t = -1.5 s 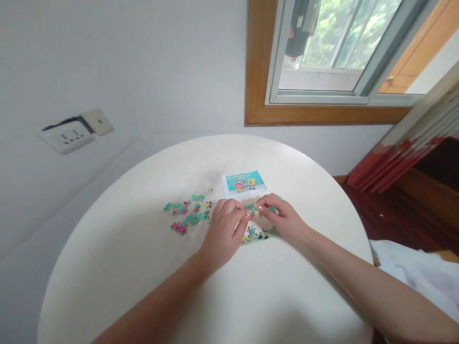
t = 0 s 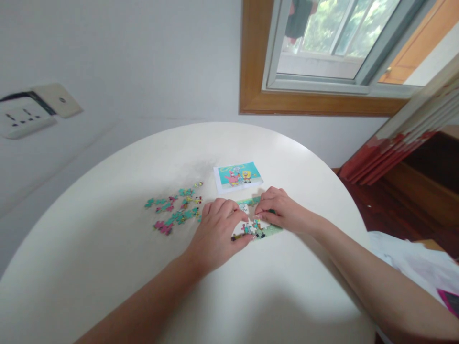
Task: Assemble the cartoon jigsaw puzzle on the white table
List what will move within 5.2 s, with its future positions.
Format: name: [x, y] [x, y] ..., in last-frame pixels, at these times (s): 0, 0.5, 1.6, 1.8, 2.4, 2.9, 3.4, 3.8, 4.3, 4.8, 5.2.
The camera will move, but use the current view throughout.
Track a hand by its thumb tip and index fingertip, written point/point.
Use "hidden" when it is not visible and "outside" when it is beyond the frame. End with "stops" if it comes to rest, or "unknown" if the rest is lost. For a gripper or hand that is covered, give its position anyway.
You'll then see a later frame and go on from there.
yellow and teal puzzle piece: [257, 216] [257, 214] [253, 221] [252, 220] [252, 221] [254, 221] [253, 220] [254, 223] stops
left hand: [250, 236]/[246, 222] [249, 235]/[246, 223] [252, 238]/[246, 224] [252, 238]/[246, 224] [252, 238]/[247, 224] [252, 240]/[246, 224] [253, 239]/[247, 223] [254, 239]/[245, 224] [235, 220]/[244, 218] stops
right hand: [257, 217]/[256, 219] [258, 214]/[259, 217] [254, 220]/[254, 223] [253, 220]/[253, 222] [253, 220]/[254, 223] [253, 221]/[255, 222] [254, 218]/[256, 220] [264, 220]/[258, 222] [269, 219]/[258, 229] [268, 220]/[257, 230] [266, 218]/[254, 227]

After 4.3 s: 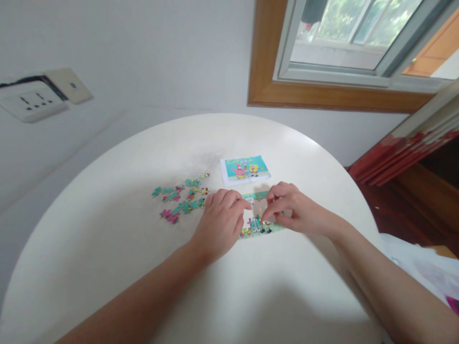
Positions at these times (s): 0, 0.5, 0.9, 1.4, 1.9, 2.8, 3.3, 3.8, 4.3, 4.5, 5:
left hand: [241, 213]/[249, 211] [242, 213]/[250, 211] [241, 213]/[249, 211] [238, 214]/[249, 211] [208, 192]/[219, 186] [167, 184]/[177, 179] [179, 204]/[178, 200] [174, 210]/[177, 208] [173, 211]/[178, 206] [174, 212]/[178, 206] [174, 207]/[179, 208]
right hand: [276, 214]/[264, 223] [275, 215]/[263, 224] [273, 213]/[260, 220] [275, 211]/[262, 221] [279, 203]/[264, 211] [273, 201]/[258, 197] [271, 201]/[258, 200] [258, 203]/[247, 202] [191, 202]/[187, 205] stops

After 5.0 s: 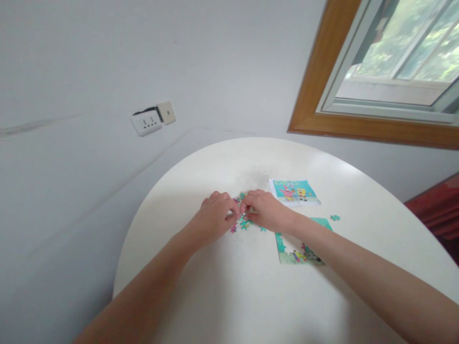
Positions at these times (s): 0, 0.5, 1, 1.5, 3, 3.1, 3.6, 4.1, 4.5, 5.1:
teal patterned puzzle piece: [241, 210] [292, 203] [300, 219] [300, 220] [300, 220] [300, 220] [300, 222] stops
left hand: [234, 215]/[237, 216] [284, 203]/[285, 204] [294, 227]/[303, 224] [295, 228]/[302, 228] [294, 229]/[303, 229] [294, 228]/[303, 228] [294, 229]/[303, 228] [294, 229]/[303, 228] [293, 229]/[303, 228] [245, 183]/[246, 183]
right hand: [249, 214]/[241, 213] [298, 197]/[298, 211] [308, 216]/[309, 222] [307, 219]/[312, 225] [311, 231]/[306, 222] [312, 231]/[306, 222] [316, 228]/[308, 222] [320, 228]/[309, 227] [322, 231]/[311, 230] [326, 212]/[315, 211]

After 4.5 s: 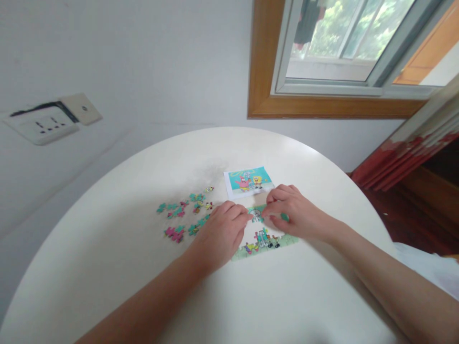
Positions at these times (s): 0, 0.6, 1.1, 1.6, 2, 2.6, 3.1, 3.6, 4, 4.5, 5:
teal puzzle piece: [161, 207] [161, 207] [161, 207] [161, 207] [161, 207] [161, 207] [161, 207] [161, 207] [161, 210] [163, 207] [171, 207]
left hand: [245, 224]/[255, 221] [181, 187]/[187, 185] [169, 199]/[176, 198] [174, 201]/[179, 200] [184, 205]/[190, 202] [183, 204]/[186, 201] [165, 208]/[181, 202] [156, 214]/[164, 206] [154, 217]/[163, 207] [157, 212]/[160, 208] [168, 210]/[171, 204]
right hand: [273, 219]/[263, 221] [275, 200]/[266, 201] [269, 215]/[257, 217] [272, 209]/[261, 209] [279, 198]/[270, 197] stops

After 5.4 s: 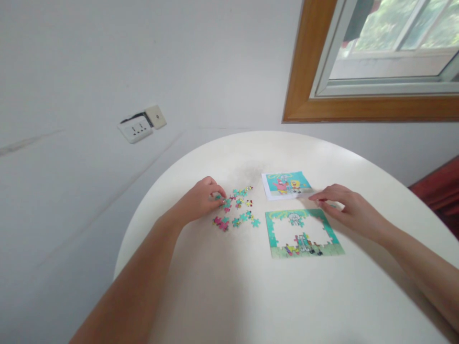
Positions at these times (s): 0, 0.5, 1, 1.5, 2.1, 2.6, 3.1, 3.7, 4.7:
teal puzzle piece: [227, 202] [227, 202] [225, 203] [226, 203] [255, 191] [283, 214] [276, 216] [276, 217] [275, 220]
left hand: [225, 202]/[225, 200] [221, 197]/[219, 196] [225, 201]/[222, 201] [224, 204]/[224, 201] [247, 196]/[248, 194] [267, 222]/[270, 213] stops
right hand: [321, 201]/[311, 202] [318, 202]/[306, 202] [235, 205]/[232, 203] [233, 202]/[230, 202] [264, 194]/[257, 190] [288, 219]/[280, 215] [278, 220]/[276, 215] [284, 222]/[277, 215] [289, 224]/[276, 222]

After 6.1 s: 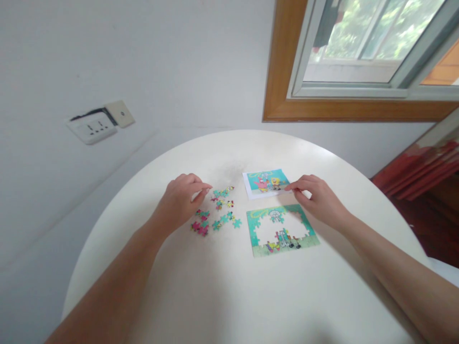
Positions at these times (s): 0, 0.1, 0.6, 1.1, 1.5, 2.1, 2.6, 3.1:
left hand: [206, 191]/[211, 190] [206, 191]/[211, 190] [205, 192]/[210, 193] [221, 221]/[221, 215] [222, 222]/[220, 218] [220, 213]/[220, 215] [203, 195]/[212, 192] [199, 196]/[210, 191]

